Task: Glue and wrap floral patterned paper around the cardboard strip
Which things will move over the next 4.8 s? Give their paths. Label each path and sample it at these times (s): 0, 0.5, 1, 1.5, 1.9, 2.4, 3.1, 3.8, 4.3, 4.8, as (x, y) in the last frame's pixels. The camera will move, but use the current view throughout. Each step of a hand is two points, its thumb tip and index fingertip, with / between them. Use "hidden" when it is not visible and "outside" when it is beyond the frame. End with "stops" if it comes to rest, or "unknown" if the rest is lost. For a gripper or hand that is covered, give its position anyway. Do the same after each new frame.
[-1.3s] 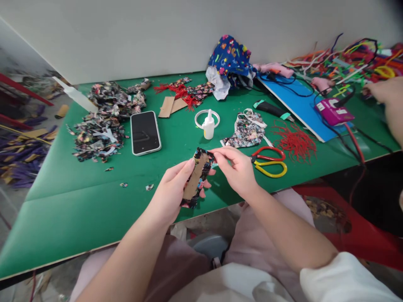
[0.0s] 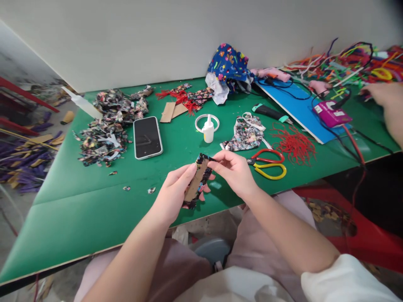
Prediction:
cardboard strip wrapped in floral paper: (197, 180) (198, 180) (200, 181) (205, 185) (208, 181) (175, 182) (150, 204) (173, 211) (185, 239) (184, 243)
scissors with red and yellow handles: (259, 164) (259, 164) (259, 164) (259, 164) (259, 164) (259, 164) (259, 164) (285, 177) (278, 195) (276, 200)
left hand: (198, 166)/(209, 172) (199, 167)/(208, 173) (203, 167)/(211, 176) (212, 172)/(219, 183) (212, 171)/(215, 184) (178, 163)/(191, 163) (164, 178)/(190, 156) (184, 189)/(200, 162) (205, 216)/(222, 191) (207, 223)/(226, 199)
right hand: (208, 163)/(211, 163) (214, 158)/(208, 162) (208, 165)/(203, 158) (213, 161)/(212, 168) (208, 166)/(210, 166) (259, 168)/(257, 158) (271, 161)/(266, 158) (276, 187)/(282, 168) (269, 201)/(285, 176) (271, 201)/(282, 179)

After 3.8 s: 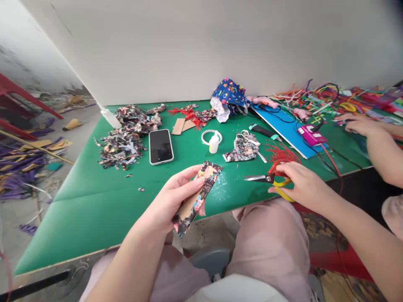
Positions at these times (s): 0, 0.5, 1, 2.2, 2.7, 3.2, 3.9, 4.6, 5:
cardboard strip wrapped in floral paper: (197, 197) (206, 217) (206, 220) (207, 224) (205, 222) (205, 225) (204, 225) (208, 221) (215, 222)
scissors with red and yellow handles: (275, 180) (270, 187) (269, 189) (272, 196) (282, 202) (275, 196) (274, 199) (285, 204) (267, 198)
left hand: (209, 179)/(214, 165) (221, 200)/(230, 186) (223, 205)/(234, 191) (223, 210)/(235, 196) (220, 207)/(231, 193) (222, 208)/(233, 195) (221, 210)/(232, 197) (223, 205)/(230, 196) (228, 210)/(228, 212)
right hand: (270, 189)/(274, 174) (264, 193)/(274, 176) (265, 193)/(273, 178) (270, 191)/(276, 184) (271, 212)/(279, 188) (267, 201)/(279, 185) (270, 197)/(281, 187) (260, 211)/(278, 207) (238, 209)/(254, 202)

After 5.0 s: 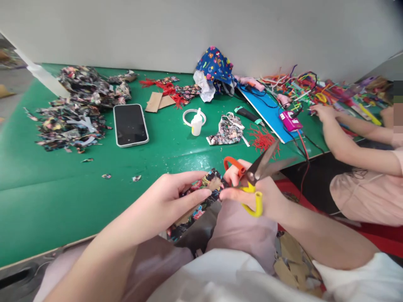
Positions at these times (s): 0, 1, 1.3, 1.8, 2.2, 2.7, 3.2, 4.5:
cardboard strip wrapped in floral paper: (195, 207) (192, 215) (191, 215) (190, 220) (189, 225) (188, 229) (187, 231) (199, 173)
scissors with red and yellow handles: (249, 180) (248, 183) (247, 184) (246, 183) (246, 186) (247, 188) (247, 188) (214, 157)
left hand: (209, 194)/(209, 196) (205, 219)/(198, 223) (207, 219)/(197, 224) (204, 220)/(197, 224) (205, 225)/(201, 225) (203, 231)/(195, 234) (204, 231)/(202, 233) (153, 143)/(178, 153)
right hand: (220, 192)/(237, 184) (244, 191)/(257, 175) (242, 190)/(259, 177) (243, 187)/(258, 176) (245, 184)/(259, 178) (248, 182)/(261, 181) (254, 177)/(264, 182) (218, 161)/(214, 156)

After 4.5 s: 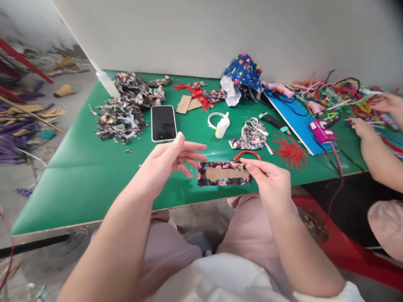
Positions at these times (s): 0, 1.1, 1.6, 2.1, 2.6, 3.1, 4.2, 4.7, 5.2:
cardboard strip wrapped in floral paper: (225, 174) (231, 168) (231, 167) (235, 166) (227, 174) (162, 157) (118, 163) stops
left hand: (192, 141)/(208, 153) (191, 146)/(209, 143) (212, 167)/(219, 161) (208, 165)/(213, 163) (196, 183)/(206, 179) (141, 177)/(146, 169) (172, 197)/(176, 194) (222, 202)/(227, 200) (227, 195)/(233, 195)
right hand: (244, 164)/(241, 160) (253, 162)/(250, 157) (252, 160)/(242, 165) (253, 166)/(248, 176) (257, 165)/(241, 164) (235, 173)/(232, 168) (231, 171)/(182, 176) (232, 182)/(199, 165) (239, 181)/(218, 164)

